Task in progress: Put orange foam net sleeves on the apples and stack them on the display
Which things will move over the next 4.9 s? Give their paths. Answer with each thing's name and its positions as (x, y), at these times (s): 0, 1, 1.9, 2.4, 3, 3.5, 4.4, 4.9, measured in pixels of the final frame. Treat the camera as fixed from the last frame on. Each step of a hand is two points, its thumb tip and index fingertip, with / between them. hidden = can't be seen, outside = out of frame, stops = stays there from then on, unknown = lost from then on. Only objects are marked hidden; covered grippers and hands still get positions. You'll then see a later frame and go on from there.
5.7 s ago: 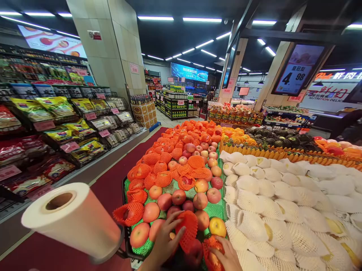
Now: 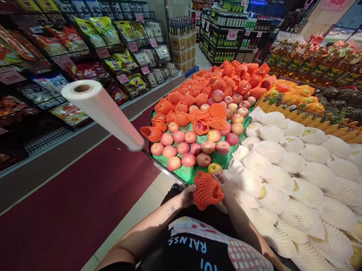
dark red apple: (207, 191) (203, 201) (177, 177) (183, 175) (191, 173) (185, 180) (200, 178) (213, 203)
orange foam net sleeve: (207, 190) (203, 197) (177, 177) (183, 175) (191, 173) (185, 180) (198, 177) (213, 201)
right hand: (213, 175)/(213, 179) (213, 176)/(213, 179) (169, 183)/(177, 161) (175, 183)/(191, 166) (186, 185)/(198, 164) (182, 191)/(185, 169) (192, 183)/(204, 170) (214, 214)/(219, 202)

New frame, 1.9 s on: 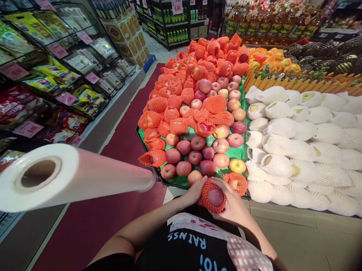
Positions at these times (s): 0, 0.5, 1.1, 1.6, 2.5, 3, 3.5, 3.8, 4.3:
dark red apple: (214, 196) (224, 194) (230, 187) (226, 197) (238, 187) (260, 203) (234, 196) (217, 180) (213, 182)
orange foam net sleeve: (213, 196) (223, 193) (229, 188) (226, 197) (236, 186) (258, 202) (230, 193) (215, 179) (212, 182)
red apple: (208, 168) (208, 168) (208, 168) (208, 168) (208, 168) (208, 168) (209, 167) (194, 169) (192, 172)
left hand: (210, 175)/(212, 186) (216, 184)/(213, 176) (228, 191)/(223, 183) (226, 194)/(217, 184) (208, 177)/(201, 178) (215, 186)/(218, 181) (211, 175)/(210, 161) (198, 174)/(189, 161) (196, 177)/(189, 164)
right hand: (212, 208)/(209, 181) (223, 207)/(227, 180) (228, 201)/(230, 174) (227, 208)/(223, 187) (235, 196)/(239, 176) (271, 216)/(264, 199) (228, 204)/(237, 186) (218, 192)/(214, 172) (220, 190)/(205, 184)

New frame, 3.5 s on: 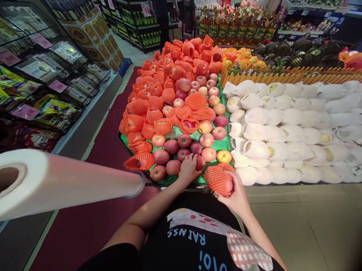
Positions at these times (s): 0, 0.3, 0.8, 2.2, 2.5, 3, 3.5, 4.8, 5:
dark red apple: (222, 182) (206, 172) (203, 175) stops
orange foam net sleeve: (218, 181) (204, 171) (201, 175) stops
red apple: (198, 162) (182, 165) (181, 168) (186, 170) (185, 172) (185, 176) (185, 176) (192, 180) (188, 181)
orange foam net sleeve: (196, 102) (196, 102) (196, 102) (202, 162) (207, 176) (200, 169) (196, 163) (191, 179) (187, 180)
left hand: (201, 168)/(198, 155) (188, 169)/(177, 158) (186, 172)/(177, 161) (195, 166)/(193, 164) (196, 174)/(199, 169) (194, 165)/(187, 163) (191, 158)/(188, 162) (175, 173)/(188, 174) (171, 175)/(186, 174)
right hand: (218, 191)/(224, 172) (209, 183)/(203, 165) (211, 180)/(196, 178) (218, 159)/(216, 155) (210, 168)/(210, 167) (199, 157)/(200, 158) (198, 156)/(197, 157) (186, 163)/(185, 165) (192, 173)/(187, 157)

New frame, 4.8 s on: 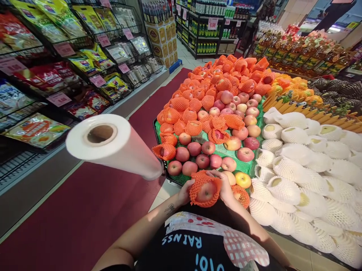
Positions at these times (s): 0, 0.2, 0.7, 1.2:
red apple: (205, 190) (202, 189) (222, 195) hidden
orange foam net sleeve: (205, 189) (201, 188) (222, 196) hidden
left hand: (194, 177)/(204, 183) (190, 177)/(202, 182) (209, 202)/(208, 195) (202, 196)/(210, 182)
right hand: (207, 172)/(204, 172) (212, 184)/(211, 166) (208, 202)/(232, 187) unknown

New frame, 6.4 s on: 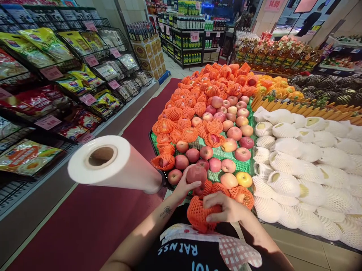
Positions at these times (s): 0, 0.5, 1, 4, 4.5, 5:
large pinkish red apple: (196, 176) (206, 174) (202, 180) (224, 191) (216, 195) (218, 197)
orange foam net sleeve: (201, 214) (206, 197) (208, 199) (224, 191) (216, 195) (219, 197)
left hand: (201, 182)/(198, 167) (197, 184)/(206, 166) (194, 198)/(204, 173) (220, 216)/(219, 178) (212, 213)/(210, 182) (215, 217)/(215, 183)
right hand: (204, 223)/(210, 221) (202, 189)/(204, 191) (219, 204)/(223, 197) (231, 192)/(222, 189) (240, 187)/(216, 187) (221, 192)/(221, 186)

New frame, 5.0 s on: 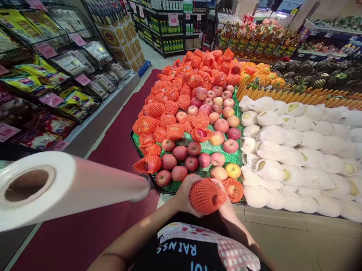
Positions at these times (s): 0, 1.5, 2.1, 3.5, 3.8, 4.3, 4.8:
large pinkish red apple: (206, 196) (239, 167) (228, 170) (217, 172) stops
orange foam net sleeve: (207, 196) (239, 167) (228, 170) (217, 172) stops
yellowish pink apple: (219, 174) (219, 173) (190, 161) (202, 172) stops
orange foam net sleeve: (200, 120) (200, 120) (200, 120) (200, 123) (203, 197) (211, 209) (205, 197)
left hand: (205, 215)/(203, 181) (225, 177)/(214, 169) (197, 166)/(184, 154) (199, 179)/(202, 166) (197, 189)/(201, 182) (207, 207)/(213, 202) unknown
right hand: (210, 188)/(210, 181) (241, 168)/(241, 158) (223, 174)/(231, 162) (198, 123)/(200, 124) (204, 185)/(207, 186) (213, 192)/(213, 192) (215, 186)/(212, 184)

